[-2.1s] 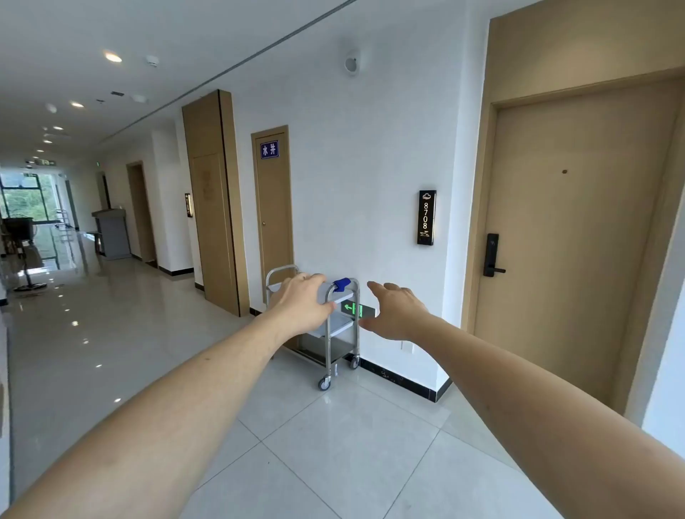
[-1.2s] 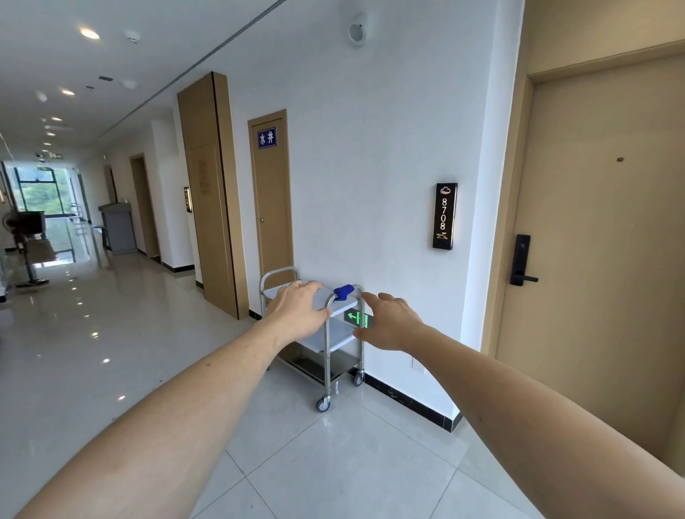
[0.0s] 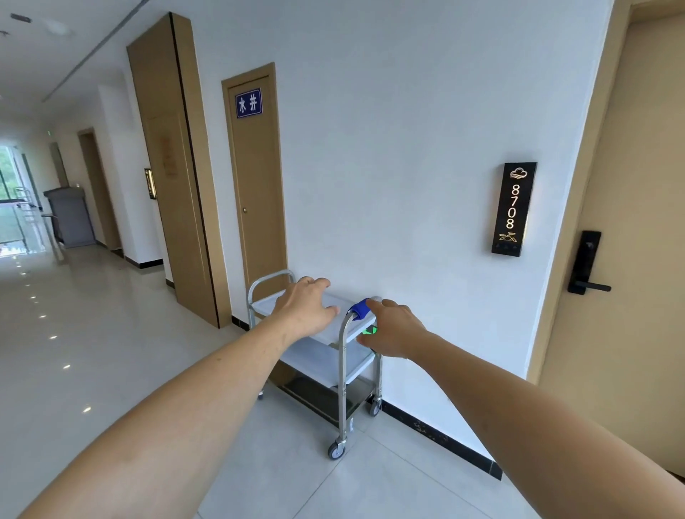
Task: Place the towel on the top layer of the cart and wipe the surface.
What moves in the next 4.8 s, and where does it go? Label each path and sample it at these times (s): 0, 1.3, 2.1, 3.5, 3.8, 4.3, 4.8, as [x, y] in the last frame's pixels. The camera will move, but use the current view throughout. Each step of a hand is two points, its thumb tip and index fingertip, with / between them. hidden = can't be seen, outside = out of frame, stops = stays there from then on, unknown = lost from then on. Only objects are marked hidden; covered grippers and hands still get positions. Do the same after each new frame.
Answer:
blue towel: [360, 310] [360, 310] [360, 310] [365, 305] [360, 304] [343, 293] [332, 308]
left hand: [337, 304]/[326, 278] [349, 254]/[342, 244] [324, 249]/[323, 243] [348, 301]/[348, 299] [343, 302]/[347, 300] [333, 294]/[336, 293] [323, 299]/[328, 299]
right hand: [359, 335]/[368, 307] [360, 265]/[365, 254] [332, 260]/[341, 253] [353, 315]/[359, 309] [355, 309]/[358, 306] [339, 295]/[343, 293] [322, 309]/[334, 308]

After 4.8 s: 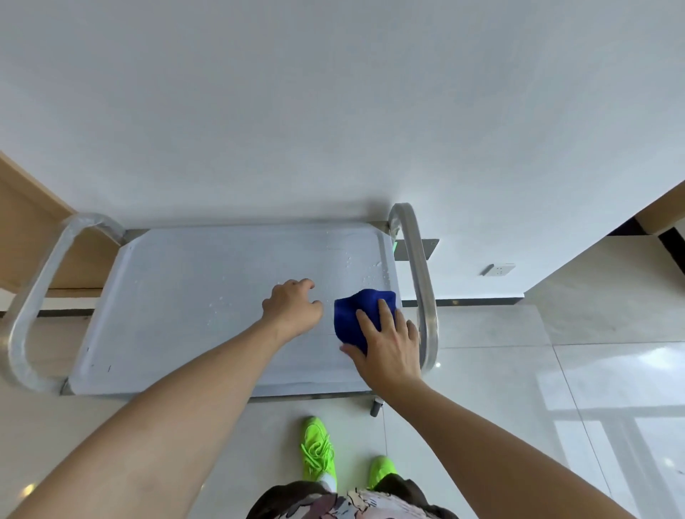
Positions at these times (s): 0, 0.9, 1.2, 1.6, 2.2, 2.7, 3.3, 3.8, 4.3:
blue towel: [364, 319] [361, 332] [360, 309] [358, 254] [355, 238] [358, 290] [320, 362] [306, 342] [310, 274]
left hand: [316, 300]/[310, 282] [319, 288]/[314, 268] [319, 291]/[312, 256] [317, 296]/[314, 258] [316, 296]/[314, 258] [320, 296]/[314, 259] [319, 299]/[314, 259] [270, 276]/[263, 259] [268, 278]/[264, 256]
right hand: [346, 339]/[362, 310] [332, 333]/[344, 312] [327, 311]/[342, 287] [327, 253]/[342, 235] [327, 233]/[341, 219] [331, 285]/[347, 267] [291, 360]/[307, 337] [273, 339]/[290, 315] [281, 268]/[300, 249]

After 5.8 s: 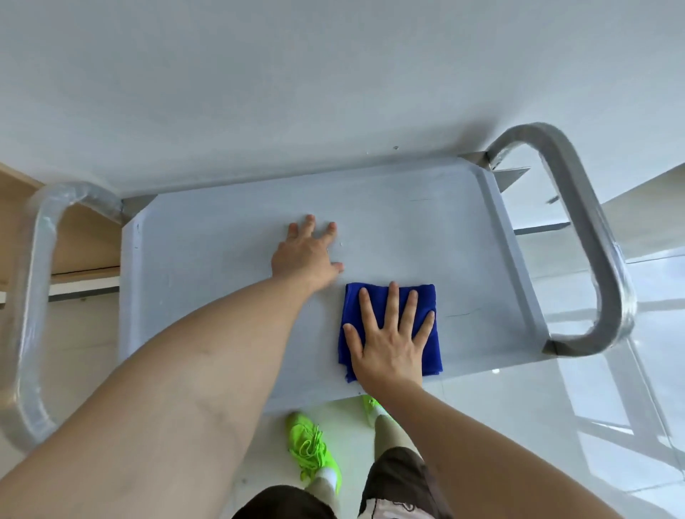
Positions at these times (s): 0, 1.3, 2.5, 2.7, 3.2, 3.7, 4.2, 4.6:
blue towel: [390, 330] [312, 256] [272, 325] [254, 383] [198, 379] [185, 281] [179, 233] [220, 233]
left hand: [341, 262]/[330, 221] [251, 273]/[228, 232] [215, 278]/[221, 242] [216, 284]/[219, 246] [125, 302]/[108, 277] [113, 273]/[94, 258] [186, 307]/[158, 282] [196, 301]/[173, 272]
right hand: [351, 323]/[368, 289] [270, 256]/[287, 221] [229, 324]/[248, 286] [208, 383]/[231, 340] [144, 391]/[160, 344] [138, 302]/[143, 253] [130, 236]/[147, 204] [174, 236]/[191, 202]

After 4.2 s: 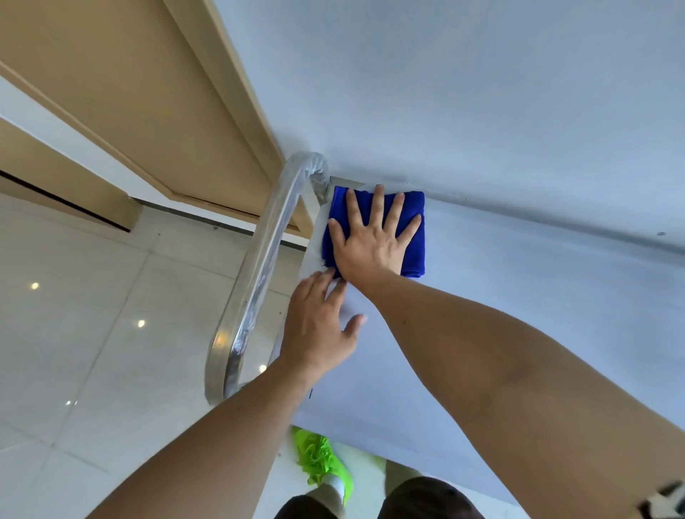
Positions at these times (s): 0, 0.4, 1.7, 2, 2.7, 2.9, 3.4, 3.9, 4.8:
blue towel: [375, 232] [415, 250] outside outside [518, 350] [449, 334] [336, 344] [356, 399] outside
left hand: [362, 314]/[341, 274] [371, 311]/[358, 271] [633, 392]/[597, 347] [620, 396]/[588, 332] [398, 369]/[399, 339] [350, 389]/[353, 356] [289, 443]/[296, 419] [286, 450]/[295, 428] outside
right hand: [335, 219]/[356, 191] [375, 236]/[399, 206] outside outside [472, 327]/[503, 297] [404, 316]/[432, 284] [288, 337]/[318, 297] [309, 412]/[323, 359] outside

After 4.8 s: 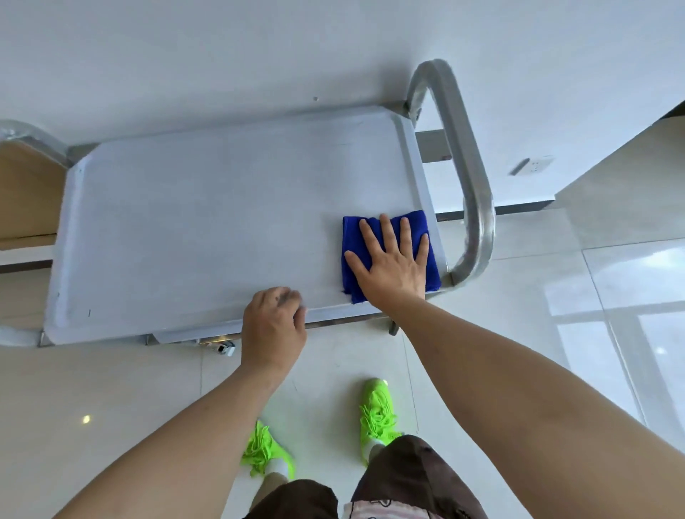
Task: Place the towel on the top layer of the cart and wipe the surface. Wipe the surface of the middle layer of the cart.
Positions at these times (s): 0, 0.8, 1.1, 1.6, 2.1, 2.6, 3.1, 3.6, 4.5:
blue towel: [390, 256] [293, 295] [186, 314] [92, 330] [152, 371] [184, 328] [198, 324] [189, 313] [178, 220]
left hand: [297, 315]/[295, 309] [178, 348]/[174, 335] [75, 395]/[72, 382] [24, 469]/[22, 453] [131, 441]/[125, 428] [150, 378]/[148, 366] [160, 320]/[153, 308] [156, 308]/[152, 296] [171, 299]/[169, 293]
right hand: [352, 250]/[368, 220] [258, 290]/[292, 270] [145, 314]/[180, 286] [65, 347]/[65, 321] [143, 388]/[136, 374] [161, 342]/[166, 315] [175, 336]/[171, 316] [167, 332]/[161, 302] [156, 232]/[159, 207]

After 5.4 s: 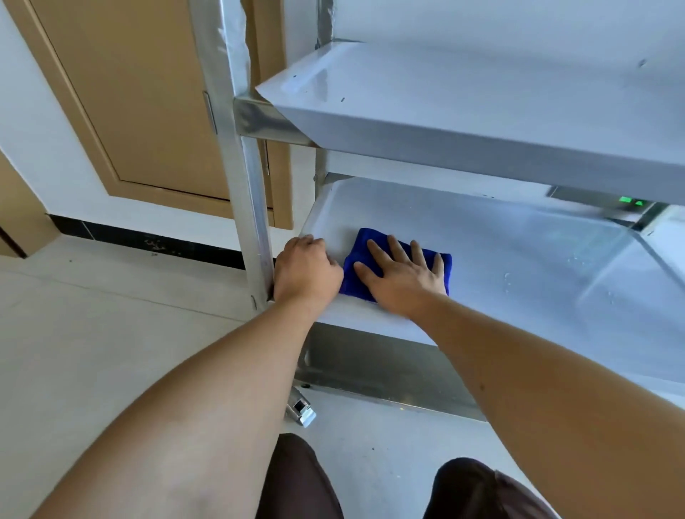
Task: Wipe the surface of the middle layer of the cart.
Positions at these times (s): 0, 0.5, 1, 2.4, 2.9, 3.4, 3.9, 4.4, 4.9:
blue towel: [396, 269] [415, 309] [433, 272] [448, 275] [487, 329] [540, 300] [509, 239] [503, 221] [534, 272]
left hand: [323, 258]/[321, 266] [332, 253]/[323, 256] [388, 255]/[382, 261] [389, 259]/[382, 270] [417, 269]/[384, 270] [490, 269]/[480, 277] [501, 279]/[484, 277] [499, 278]/[480, 276] [486, 283]/[481, 283]
right hand: [359, 261]/[372, 237] [376, 302]/[388, 269] [393, 266]/[403, 240] [415, 268]/[422, 243] [454, 318]/[457, 284] [503, 292]/[504, 263] [482, 236]/[486, 217] [478, 219]/[483, 204] [504, 262]/[509, 241]

